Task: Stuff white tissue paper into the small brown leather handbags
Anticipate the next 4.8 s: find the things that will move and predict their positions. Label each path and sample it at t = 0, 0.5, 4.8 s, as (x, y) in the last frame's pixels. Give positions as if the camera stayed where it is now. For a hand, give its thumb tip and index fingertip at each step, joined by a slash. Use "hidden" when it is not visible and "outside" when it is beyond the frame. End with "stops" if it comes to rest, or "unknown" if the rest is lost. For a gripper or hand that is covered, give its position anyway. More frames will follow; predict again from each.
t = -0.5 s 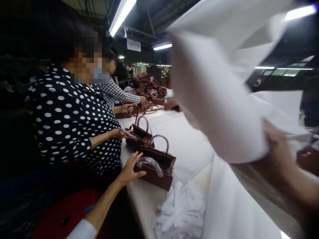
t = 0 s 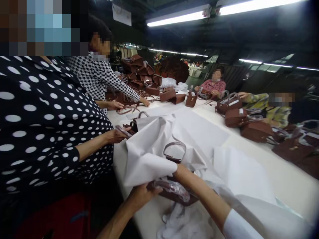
white tissue paper sheet: hidden (163, 150) (192, 183)
left hand: (160, 189)/(160, 182) (152, 166)/(154, 156) (176, 188)/(177, 187)

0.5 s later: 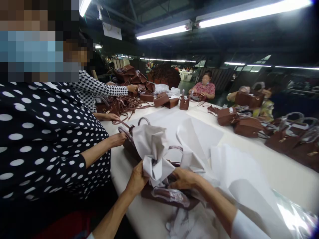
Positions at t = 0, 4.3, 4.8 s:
small brown leather handbag: (168, 193) (169, 189) (171, 186)
white tissue paper sheet: (159, 154) (190, 185) (192, 191)
left hand: (150, 172)/(150, 161) (175, 191)/(176, 190) (191, 190)/(202, 183)
right hand: (168, 184)/(166, 177) (195, 174)/(194, 169) (195, 173)/(197, 172)

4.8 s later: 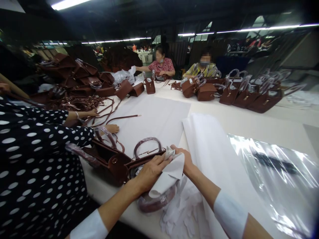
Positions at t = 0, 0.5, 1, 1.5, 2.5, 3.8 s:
small brown leather handbag: (150, 178) (153, 179) (154, 181) (152, 180) (154, 172) (161, 171)
white tissue paper sheet: (168, 173) (166, 167) (153, 173) (152, 174) (161, 159) hidden
left hand: (166, 173)/(174, 161) (160, 167)/(163, 163) (148, 181)/(146, 178) (150, 176)/(147, 174) (146, 182)/(147, 162) (145, 193)/(143, 167)
right hand: (170, 153)/(172, 151) (174, 150)/(173, 143) (163, 169)/(159, 169) (155, 169)/(156, 171) (167, 164)/(162, 142) unknown

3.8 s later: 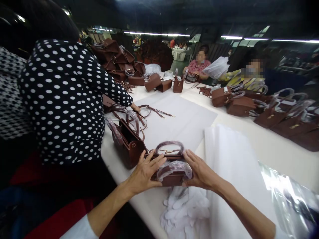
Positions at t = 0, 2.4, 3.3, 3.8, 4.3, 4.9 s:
small brown leather handbag: (170, 170) (215, 108) stops
small brown leather handbag: (129, 144) hidden (134, 155) stops
white tissue paper sheet: (174, 121) (174, 121) (169, 130) (169, 126) stops

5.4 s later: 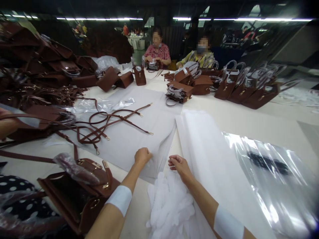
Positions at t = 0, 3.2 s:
white tissue paper sheet: (135, 129) (183, 149)
left hand: (150, 155)/(149, 155) (176, 141)/(175, 143)
right hand: (171, 159)/(170, 158) (187, 146)/(186, 145)

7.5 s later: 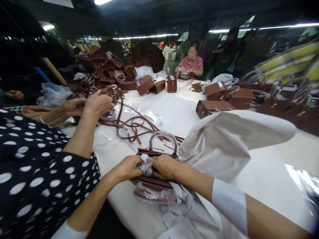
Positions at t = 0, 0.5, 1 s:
small brown leather handbag: (156, 176) (150, 172) (149, 171)
white tissue paper sheet: (219, 146) (209, 141) (200, 136)
left hand: (141, 169)/(143, 170) (148, 170)/(147, 172) (157, 168)/(158, 168)

